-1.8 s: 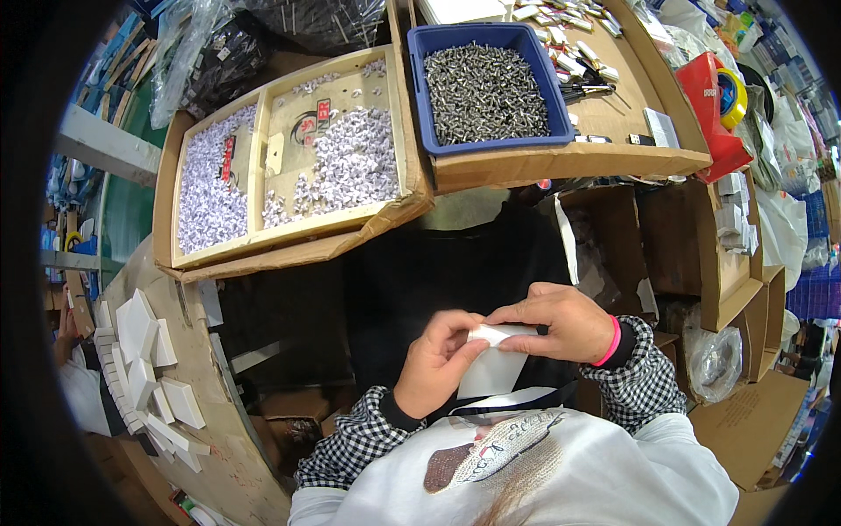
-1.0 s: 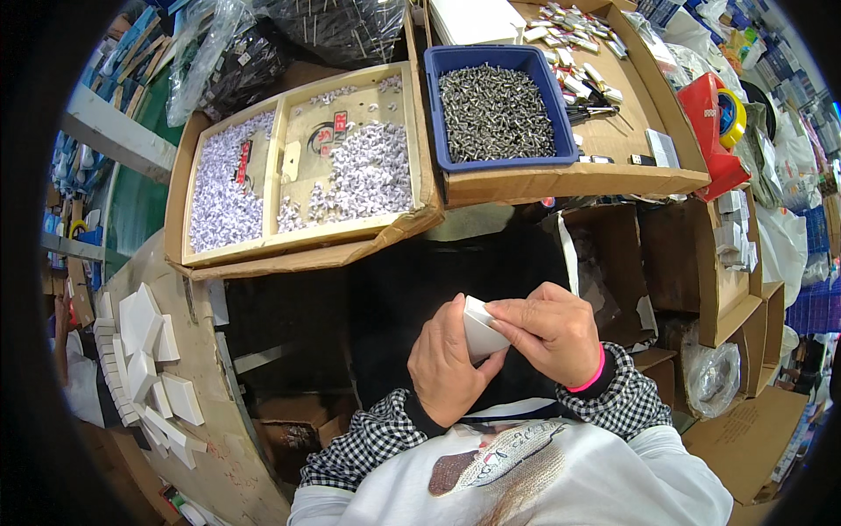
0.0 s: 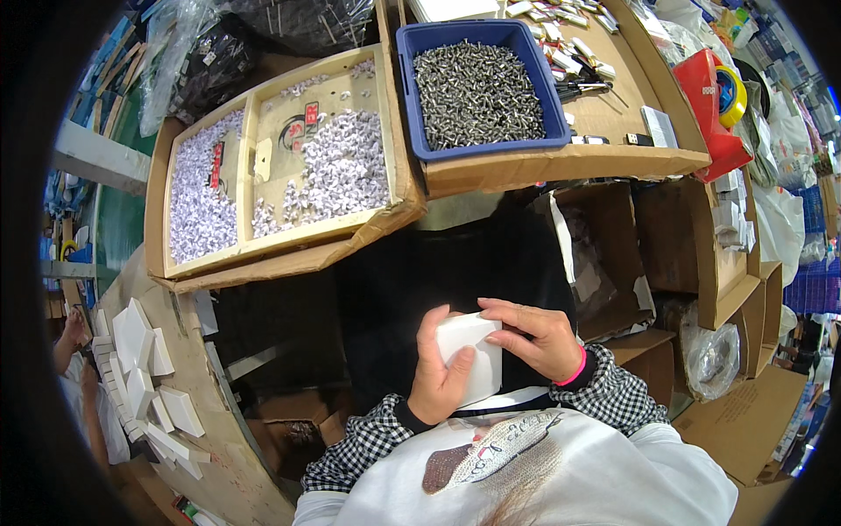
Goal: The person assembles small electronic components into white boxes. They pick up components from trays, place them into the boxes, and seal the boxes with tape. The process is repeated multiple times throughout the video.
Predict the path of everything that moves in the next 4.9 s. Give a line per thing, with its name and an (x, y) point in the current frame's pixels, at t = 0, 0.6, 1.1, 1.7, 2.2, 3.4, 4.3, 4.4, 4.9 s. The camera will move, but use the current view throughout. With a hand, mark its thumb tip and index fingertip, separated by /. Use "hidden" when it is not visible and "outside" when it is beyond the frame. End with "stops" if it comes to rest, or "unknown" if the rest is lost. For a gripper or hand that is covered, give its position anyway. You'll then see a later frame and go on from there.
small white cardboard box: (472, 356) (468, 359) (460, 359) (461, 359) (464, 360) (447, 339) (447, 351) (447, 351) (478, 341)
strip of clear tape: hidden hidden hidden (734, 132) (732, 148) (454, 325) hidden hidden hidden
left hand: (477, 354)/(446, 309) (462, 345)/(452, 320) (449, 338)/(435, 310) (450, 334)/(441, 312) (454, 337)/(443, 315) (458, 345)/(437, 318) (432, 339)/(432, 326) (430, 338)/(427, 324) (476, 395)/(470, 311)
right hand: (492, 339)/(485, 311) (486, 337)/(484, 310) (600, 252)/(602, 236) (742, 135)/(731, 128) (743, 166)/(727, 161) (468, 322)/(468, 299) (446, 359)/(451, 318) (445, 363)/(449, 318) (468, 325)/(457, 295)

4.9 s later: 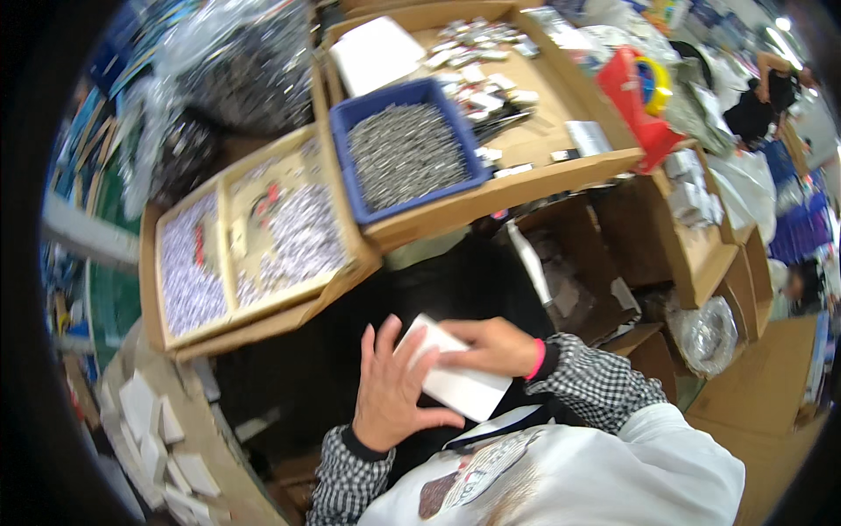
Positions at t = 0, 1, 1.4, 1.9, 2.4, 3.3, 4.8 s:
small white cardboard box: (455, 371) (454, 370) (453, 364) (445, 360) (433, 364) (444, 369) (402, 368)
small clear plastic packet: (587, 137) (576, 147) (586, 109) hidden hidden (436, 315) hidden
left hand: (464, 421)/(436, 344) (431, 381)/(470, 345) (428, 374)/(470, 341) (418, 368)/(463, 338) (402, 373)/(455, 338) (386, 367)/(473, 338) (360, 385)/(424, 352)
right hand: (443, 359)/(431, 334) (586, 143)/(576, 125) (598, 107)/(587, 88) (519, 86)/(524, 87) (516, 99)/(515, 97) (447, 296)/(436, 296) (286, 215)/(289, 206)

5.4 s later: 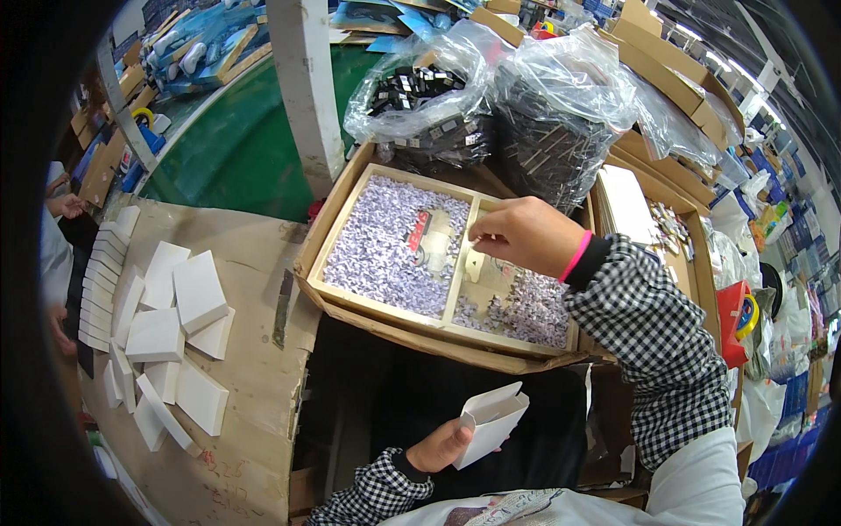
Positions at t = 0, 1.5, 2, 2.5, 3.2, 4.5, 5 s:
small white cardboard box: (490, 423) (526, 439) (527, 445) (528, 441) (529, 436) (522, 447) (517, 460)
pinch of small metal screws: hidden hidden hidden (612, 296) (626, 279) hidden hidden
left hand: (459, 425)/(501, 417) (527, 480)/(528, 404) (522, 472)/(530, 415) unknown
right hand: (483, 241)/(476, 236) (558, 439)/(562, 424) (681, 329)/(680, 324) (621, 313)/(619, 300) (635, 286)/(631, 281) (546, 441)/(546, 425) (536, 450)/(533, 445)

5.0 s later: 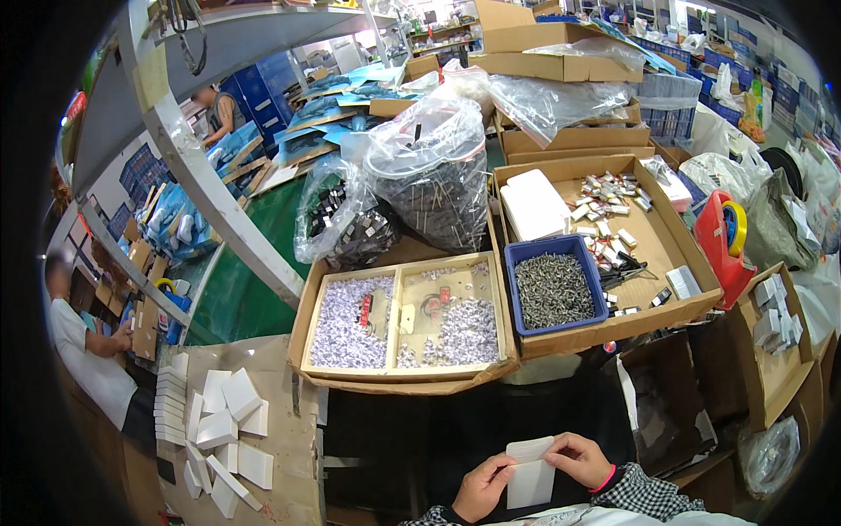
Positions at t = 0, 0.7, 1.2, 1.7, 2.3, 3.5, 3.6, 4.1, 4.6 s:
left hand: (511, 470)/(513, 461) (511, 472)/(516, 463) (524, 468)/(524, 452) (562, 487)/(513, 439) (553, 492)/(516, 449) (517, 482)/(517, 467) (512, 478)/(511, 466) (513, 467)/(511, 456) (511, 468)/(509, 456)
right hand: (548, 460)/(546, 455) (548, 468)/(540, 460) (537, 470)/(525, 456) (540, 466)/(533, 455) (539, 469)/(533, 461) (546, 469)/(539, 459) (548, 463)/(542, 453) (751, 258)/(745, 261) (756, 242)/(748, 249)

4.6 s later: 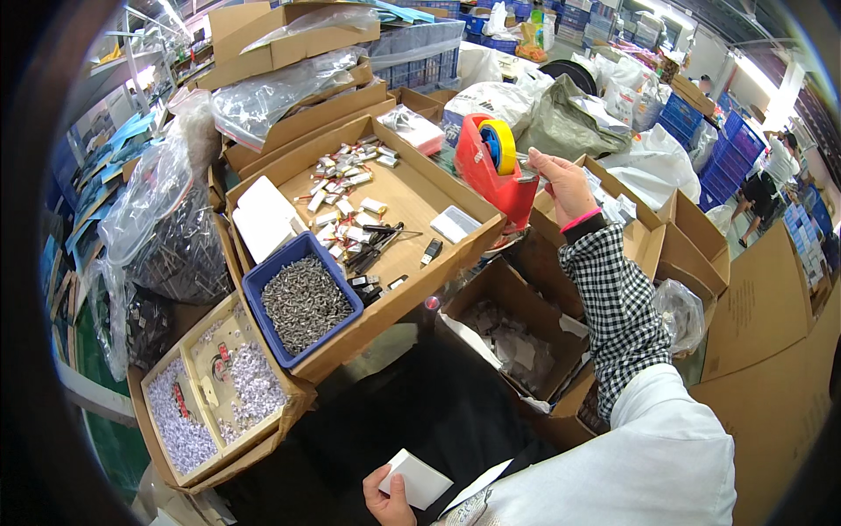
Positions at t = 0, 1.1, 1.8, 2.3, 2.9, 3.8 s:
small white cardboard box: (418, 480) (415, 477) (406, 482) (414, 480) outside hidden
strip of clear tape: (523, 158) (429, 389) (402, 475) hidden hidden hidden
left hand: (398, 476)/(388, 466) (408, 478)/(390, 468) (409, 487)/(383, 470) (398, 483)/(387, 473) outside (384, 472)/(386, 464)
right hand: (534, 150)/(526, 160) (440, 395)/(431, 396) (405, 469)/(397, 448) (417, 488)/(413, 465) (398, 464)/(390, 461) (359, 258)/(352, 254)

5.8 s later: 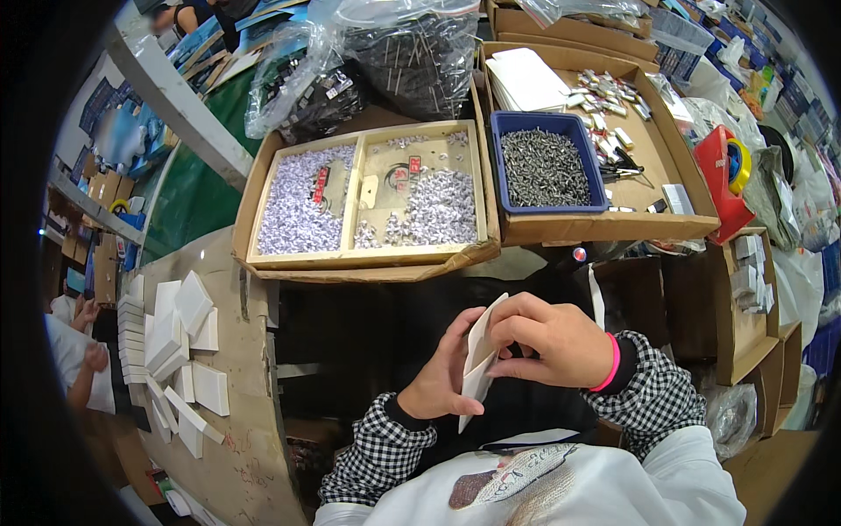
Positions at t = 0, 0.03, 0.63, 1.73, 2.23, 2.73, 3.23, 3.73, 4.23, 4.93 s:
small white cardboard box: (478, 360) (479, 360) (488, 355) (521, 367) (524, 371) (531, 378) (505, 348) (511, 353) (522, 366) (501, 382)
left hand: (489, 414)/(483, 301) (490, 414)/(482, 302) (456, 387)/(493, 319) (491, 373)/(491, 362) (497, 372)/(500, 347) (506, 380)/(508, 362) (522, 375)/(476, 319) (515, 377)/(486, 326) (523, 390)/(501, 337) (507, 372)/(483, 339)
right hand: (497, 373)/(499, 342) (499, 375)/(503, 345) (519, 361)/(505, 315) (540, 366)/(535, 337) (541, 366)/(533, 344) (541, 375)/(534, 363) (515, 351)/(514, 336) (526, 350)/(523, 337) (532, 358)/(525, 348) (518, 362)/(516, 331)

